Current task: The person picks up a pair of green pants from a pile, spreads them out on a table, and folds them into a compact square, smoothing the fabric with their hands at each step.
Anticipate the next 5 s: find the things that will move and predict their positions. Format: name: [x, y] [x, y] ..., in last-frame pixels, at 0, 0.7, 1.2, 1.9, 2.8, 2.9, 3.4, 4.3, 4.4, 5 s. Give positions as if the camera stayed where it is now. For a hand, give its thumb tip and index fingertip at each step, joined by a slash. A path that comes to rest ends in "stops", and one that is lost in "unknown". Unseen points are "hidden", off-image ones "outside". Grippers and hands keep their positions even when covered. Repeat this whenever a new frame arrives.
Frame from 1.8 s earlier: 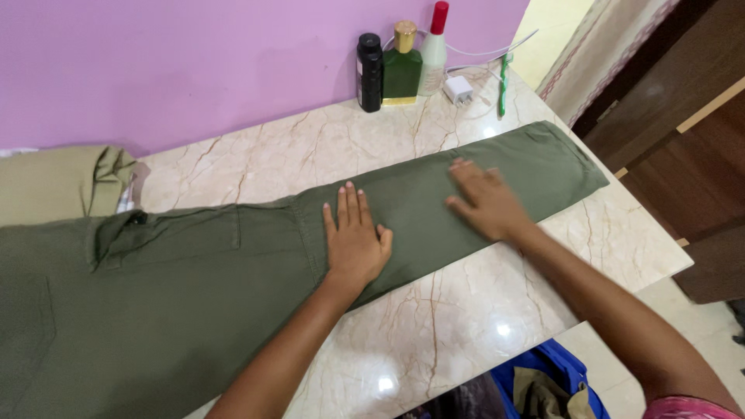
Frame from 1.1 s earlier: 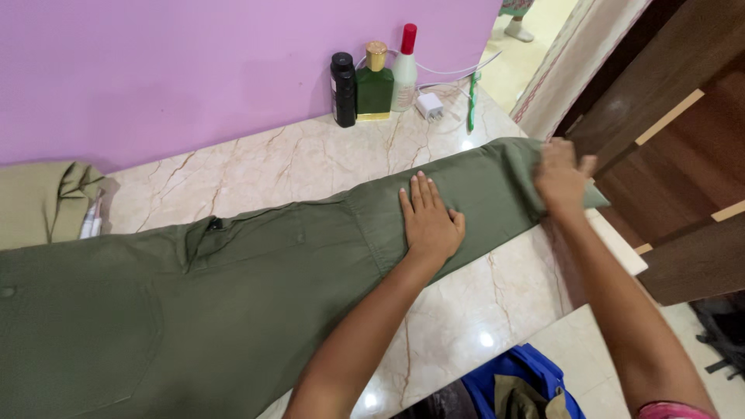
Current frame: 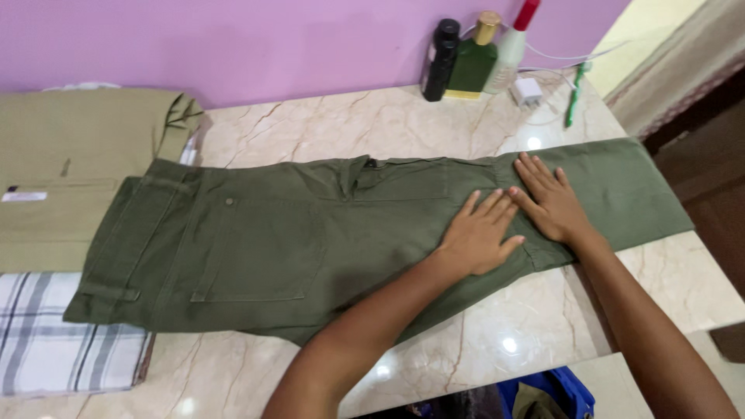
olive green cargo pants: [390, 239] [397, 249] [397, 249] [396, 246] [359, 274] [353, 272] [363, 263] [365, 257] [362, 255] [353, 252]
left hand: [520, 239]/[512, 199] [272, 231]/[245, 188] [515, 268]/[504, 214] [559, 289]/[566, 251] [276, 193]/[322, 188] [277, 197]/[321, 190] [271, 198]/[325, 190] [286, 215]/[288, 200] [271, 221]/[268, 207] [261, 233]/[252, 247]
right hand: [515, 193]/[518, 162] [527, 195]/[536, 163] [613, 222]/[614, 215] [720, 201]/[720, 198] [381, 284]/[349, 261] [376, 280]/[357, 250] [396, 284]/[361, 270] [396, 273]/[379, 263] [397, 280]/[382, 261] [390, 282]/[382, 269]

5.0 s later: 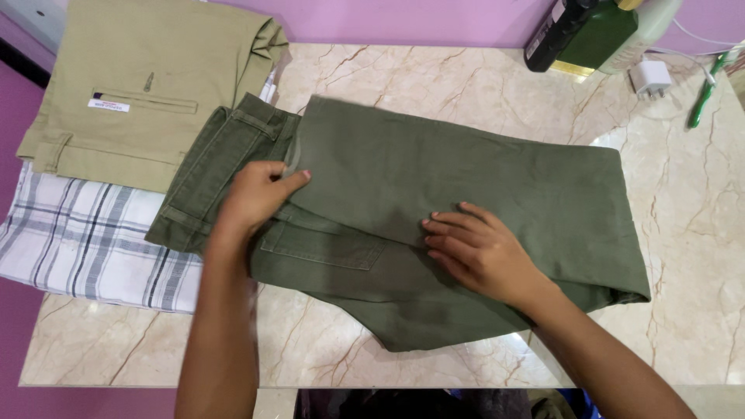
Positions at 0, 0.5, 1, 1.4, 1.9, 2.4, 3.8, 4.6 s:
olive green cargo pants: [402, 215] [400, 217] [415, 222] [432, 218] [490, 215] [501, 206] stops
left hand: [309, 179]/[297, 190] [291, 168]/[291, 174] [292, 166]/[289, 179] [261, 182]/[252, 192] [352, 211]/[347, 187] [449, 184]/[447, 151] [433, 199]/[417, 140] [467, 213]/[442, 156]
right hand: [437, 256]/[431, 240] [512, 280]/[489, 203] [591, 295]/[600, 248] [637, 280]/[637, 236] [699, 268]/[702, 231] [484, 193]/[486, 150] [430, 188]/[437, 143] [433, 193]/[439, 145]

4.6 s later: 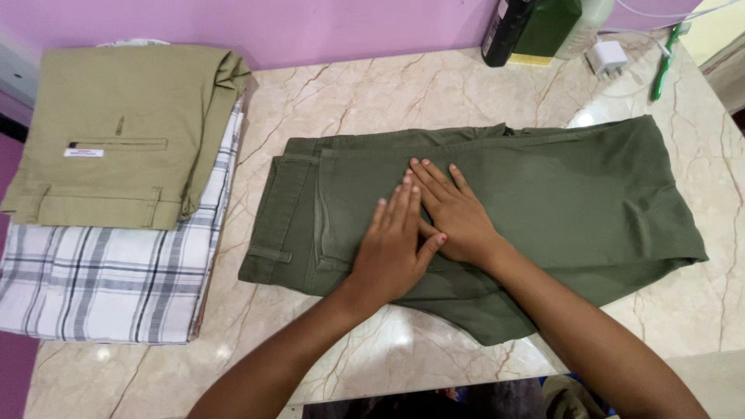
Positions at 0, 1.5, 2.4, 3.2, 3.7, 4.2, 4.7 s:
left hand: [442, 235]/[412, 183] [422, 223]/[409, 187] [482, 273]/[468, 220] [488, 279]/[470, 219] [481, 281]/[463, 225] [568, 198]/[567, 159] [586, 197]/[575, 151]
right hand: [410, 218]/[410, 171] [427, 217]/[432, 175] [470, 250]/[478, 204] [496, 227]/[504, 173] [566, 178]/[574, 137] [574, 176]/[575, 139] [620, 150]/[660, 115]

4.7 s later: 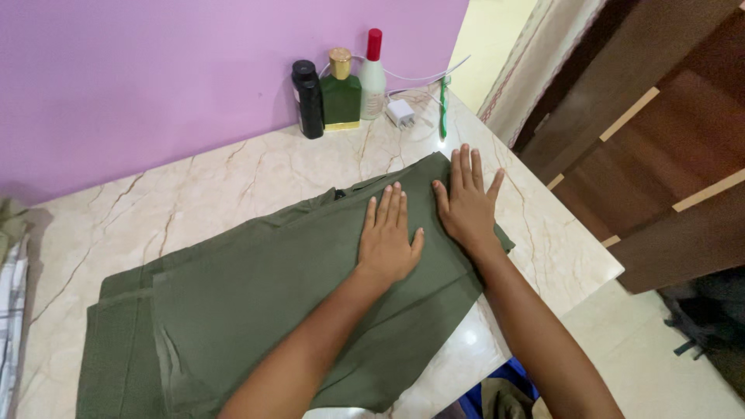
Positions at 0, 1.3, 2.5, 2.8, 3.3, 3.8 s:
left hand: [420, 231]/[400, 193] [418, 223]/[404, 189] [452, 190]/[442, 165] [451, 216]/[452, 179] [432, 224]/[421, 186] [428, 259]/[406, 214]
right hand: [432, 186]/[451, 153] [428, 214]/[439, 185] [499, 200]/[500, 185] [435, 209]/[443, 183] [441, 202]/[462, 176] [402, 201]/[416, 164]

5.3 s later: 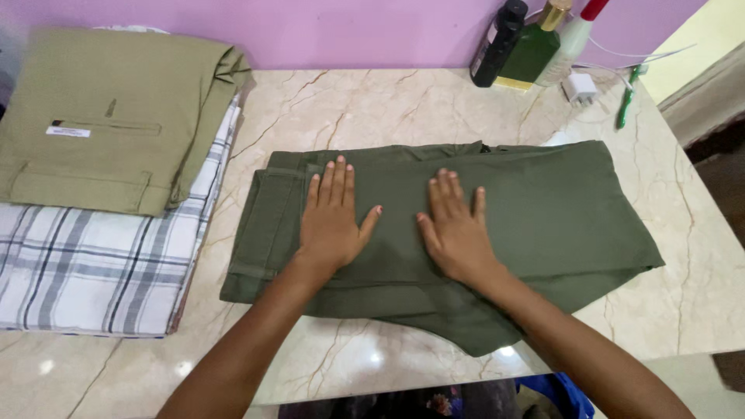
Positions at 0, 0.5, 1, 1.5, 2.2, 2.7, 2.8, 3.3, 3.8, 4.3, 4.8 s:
olive green cargo pants: [436, 239] [436, 239] [436, 239] [436, 239] [436, 239] [436, 239] [436, 239] [460, 222] [410, 188] [380, 229] [405, 221]
left hand: [376, 209]/[346, 167] [340, 181]/[297, 144] [389, 229]/[375, 191] [413, 240]/[382, 194] [465, 315]/[446, 234] [516, 247]/[507, 195] [517, 247]/[507, 196] [522, 238]/[505, 189] [338, 90]/[425, 112] [324, 172]/[314, 166] [355, 195]/[331, 184]
right hand: [418, 218]/[428, 181] [376, 188]/[397, 142] [398, 237]/[410, 194] [521, 235]/[549, 200] [566, 242]/[590, 210] [545, 181]/[557, 147] [573, 174]/[593, 144] [650, 200]/[653, 193] [360, 236]/[368, 188] [314, 293]/[313, 241] [437, 234]/[431, 196]

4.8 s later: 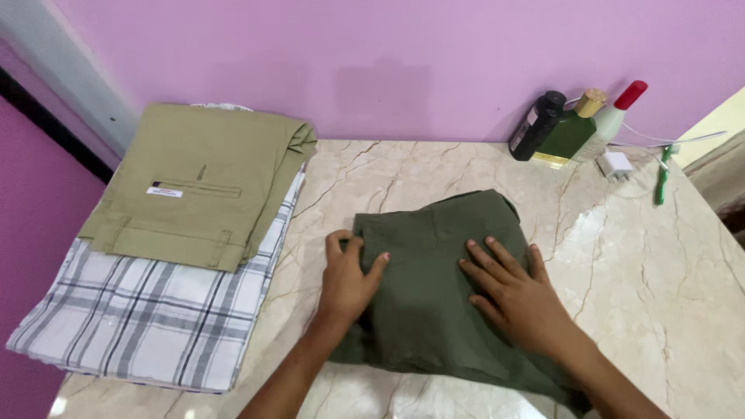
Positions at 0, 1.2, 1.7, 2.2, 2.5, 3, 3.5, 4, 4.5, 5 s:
olive green cargo pants: [442, 291] [506, 289] [497, 293] [529, 268] stops
left hand: [385, 257]/[360, 245] [404, 296]/[370, 290] [380, 288]/[370, 277] [474, 269]/[467, 226] [467, 243]/[456, 202] [426, 217]/[399, 182] [457, 214]/[450, 182] [439, 204]/[407, 170] [472, 201]/[478, 165] [443, 193]/[406, 166]
right hand: [470, 300]/[462, 260] [571, 327]/[574, 267] [582, 390]/[578, 350] [521, 269]/[503, 233] [435, 225]/[436, 190] [458, 199]/[487, 161] [454, 216]/[455, 183] [479, 187]/[518, 159] [464, 203]/[468, 170] [476, 191]/[510, 158]

